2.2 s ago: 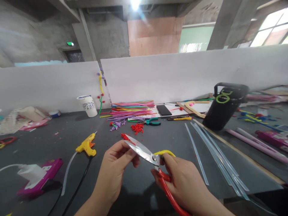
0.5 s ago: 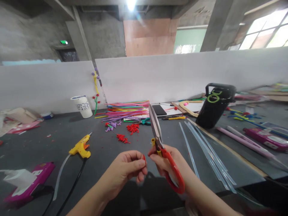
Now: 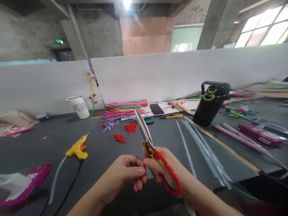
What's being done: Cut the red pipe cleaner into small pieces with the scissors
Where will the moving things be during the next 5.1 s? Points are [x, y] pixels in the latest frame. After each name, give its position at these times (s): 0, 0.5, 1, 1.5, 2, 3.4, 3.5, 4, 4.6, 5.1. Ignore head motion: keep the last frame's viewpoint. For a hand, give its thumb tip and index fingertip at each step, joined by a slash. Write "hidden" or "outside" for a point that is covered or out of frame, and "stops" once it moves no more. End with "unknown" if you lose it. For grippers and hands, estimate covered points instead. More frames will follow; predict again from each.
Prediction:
scissors with red and yellow handles: [152, 151] [153, 149] [157, 146] [156, 142] [156, 140] [150, 151] [150, 152] [156, 146] [150, 157] [151, 151]
short red pipe cleaner piece: [144, 167] [146, 163] [143, 161] [121, 144] hidden hidden hidden hidden hidden hidden
short red pipe cleaner piece: hidden hidden hidden hidden hidden [142, 162] [141, 165] [145, 157] [139, 160] [138, 157]
left hand: [145, 168]/[146, 171] [144, 166]/[138, 181] [145, 167]/[143, 171] [123, 146]/[122, 151] [120, 137]/[120, 133] [141, 163]/[140, 166] [141, 163]/[141, 167] [145, 178]/[140, 187] [139, 156]/[138, 163] [139, 154]/[136, 162]
right hand: [144, 161]/[147, 165] [147, 157]/[148, 162] [147, 156]/[145, 158] [148, 149]/[151, 154] [150, 146]/[154, 151] [143, 161]/[145, 162] [145, 164]/[145, 164] [147, 156]/[148, 158] [143, 162]/[145, 165] [140, 158]/[143, 160]

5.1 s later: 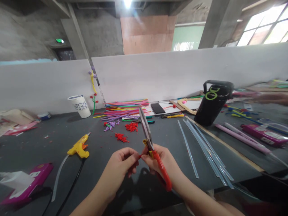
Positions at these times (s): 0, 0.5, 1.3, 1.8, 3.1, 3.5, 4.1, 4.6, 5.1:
scissors with red and yellow handles: [153, 151] [149, 153] [149, 154] [147, 159] [146, 159] [149, 158] [153, 151] stops
short red pipe cleaner piece: [140, 157] [141, 159] [130, 147] [123, 144] [122, 144] [127, 147] [148, 168] [148, 165] [133, 151]
left hand: [141, 153]/[138, 161] [142, 161]/[141, 165] [132, 148]/[132, 150] [125, 147]/[125, 148] [123, 148]/[124, 150] [129, 149]/[130, 151] [148, 169]/[150, 170] [148, 171]/[148, 169] [136, 154]/[135, 157]
right hand: [142, 157]/[145, 159] [146, 160]/[146, 160] [144, 164]/[148, 160] [147, 166]/[152, 164] [148, 167]/[152, 167] [148, 164]/[153, 169] [147, 162]/[149, 165] [149, 162]/[150, 162] [146, 163]/[150, 160]

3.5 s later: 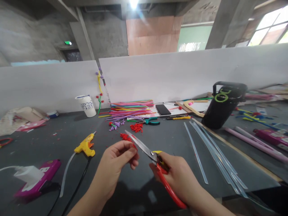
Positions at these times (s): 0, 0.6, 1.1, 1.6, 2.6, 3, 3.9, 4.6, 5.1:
scissors with red and yellow handles: [156, 160] [161, 153] [160, 153] [159, 154] [155, 163] [154, 164] [159, 160] [160, 154] [159, 155]
short red pipe cleaner piece: [135, 147] [156, 170] [155, 167] [141, 152] [133, 146] [133, 146] [134, 148] [154, 167] [152, 163]
left hand: [137, 150]/[138, 152] [156, 171]/[158, 172] [155, 173]/[156, 171] [144, 155]/[142, 158] [136, 151]/[137, 152] [135, 152]/[136, 152] [137, 152]/[136, 153] [153, 170]/[155, 170] [151, 168]/[154, 170]
right hand: [155, 166]/[160, 171] [155, 164]/[157, 166] [156, 164]/[158, 164] [153, 165]/[157, 161] [154, 171]/[158, 168] [152, 172]/[157, 171] [155, 166]/[163, 173] [156, 165]/[157, 165] [154, 163]/[157, 165]

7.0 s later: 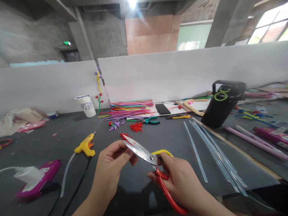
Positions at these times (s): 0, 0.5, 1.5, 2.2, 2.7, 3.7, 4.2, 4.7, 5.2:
scissors with red and yellow handles: [154, 161] [154, 159] [161, 151] [158, 152] [156, 158] [156, 159] [155, 160] [155, 159] [160, 150]
short red pipe cleaner piece: [130, 146] [131, 145] [155, 170] [142, 153] [132, 145] [132, 145] [132, 145] [132, 145] [151, 165]
left hand: [133, 149]/[134, 149] [132, 149]/[133, 149] [156, 166]/[155, 173] [145, 156]/[144, 158] [134, 148]/[135, 147] [134, 149]/[136, 149] [134, 149]/[136, 151] [134, 148]/[135, 149] [155, 169]/[152, 172]
right hand: [149, 174]/[159, 167] [151, 169]/[162, 169] [155, 164]/[158, 167] [153, 165]/[157, 161] [155, 168]/[161, 162] [156, 166]/[161, 163] [154, 168]/[161, 166] [157, 167]/[165, 169] [154, 163]/[153, 165]

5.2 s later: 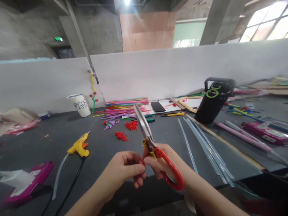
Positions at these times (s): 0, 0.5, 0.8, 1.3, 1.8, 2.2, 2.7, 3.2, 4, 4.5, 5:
scissors with red and yellow handles: [152, 147] [153, 147] [157, 141] [156, 141] [153, 145] [152, 142] [155, 138] [156, 136] [155, 135] [153, 137] [148, 143]
short red pipe cleaner piece: [143, 163] [145, 162] [146, 159] [143, 158] [143, 160] [128, 149] hidden hidden hidden hidden hidden
left hand: [147, 166]/[144, 169] [146, 160]/[147, 171] [144, 166]/[140, 176] [144, 162]/[144, 167] [142, 161]/[142, 165] [130, 149]/[128, 152] [121, 134]/[121, 131] [135, 131]/[134, 127] [140, 128]/[138, 125] [141, 150]/[140, 153] [141, 154]/[141, 158]
right hand: [146, 160]/[145, 162] [145, 160]/[146, 163] [146, 153]/[148, 156] [145, 151]/[147, 156] [145, 154]/[147, 158] [145, 149]/[149, 153] [149, 145]/[153, 149] [149, 140]/[153, 145] [149, 141]/[152, 146] [145, 142]/[146, 149] [142, 153]/[144, 154]

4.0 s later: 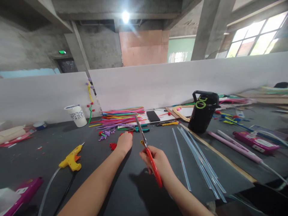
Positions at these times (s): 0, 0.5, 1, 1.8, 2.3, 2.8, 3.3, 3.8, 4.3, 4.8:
scissors with red and yellow handles: [146, 148] [143, 149] [139, 156] [153, 145] [151, 147] [151, 146] [150, 147] [142, 162] [137, 166] [138, 166]
short red pipe cleaner piece: hidden [133, 162] [131, 168] [144, 157] [142, 158] [142, 158] [141, 158] [134, 178] [131, 180] [133, 176]
pile of red pipe cleaner pieces: [129, 132] [129, 132] [129, 132] [130, 134] [135, 144] [133, 148] stops
left hand: [134, 139]/[133, 135] [132, 164]/[131, 167] [131, 168]/[131, 172] [131, 136]/[131, 132] [135, 141]/[135, 139] unknown
right hand: [140, 153]/[143, 158] [135, 156]/[137, 162] [132, 166]/[134, 168] [145, 153]/[146, 157] [143, 155]/[144, 160] [143, 154]/[144, 159] [142, 154]/[144, 159] [136, 172]/[137, 175] [135, 178]/[135, 178] [136, 177]/[137, 177]

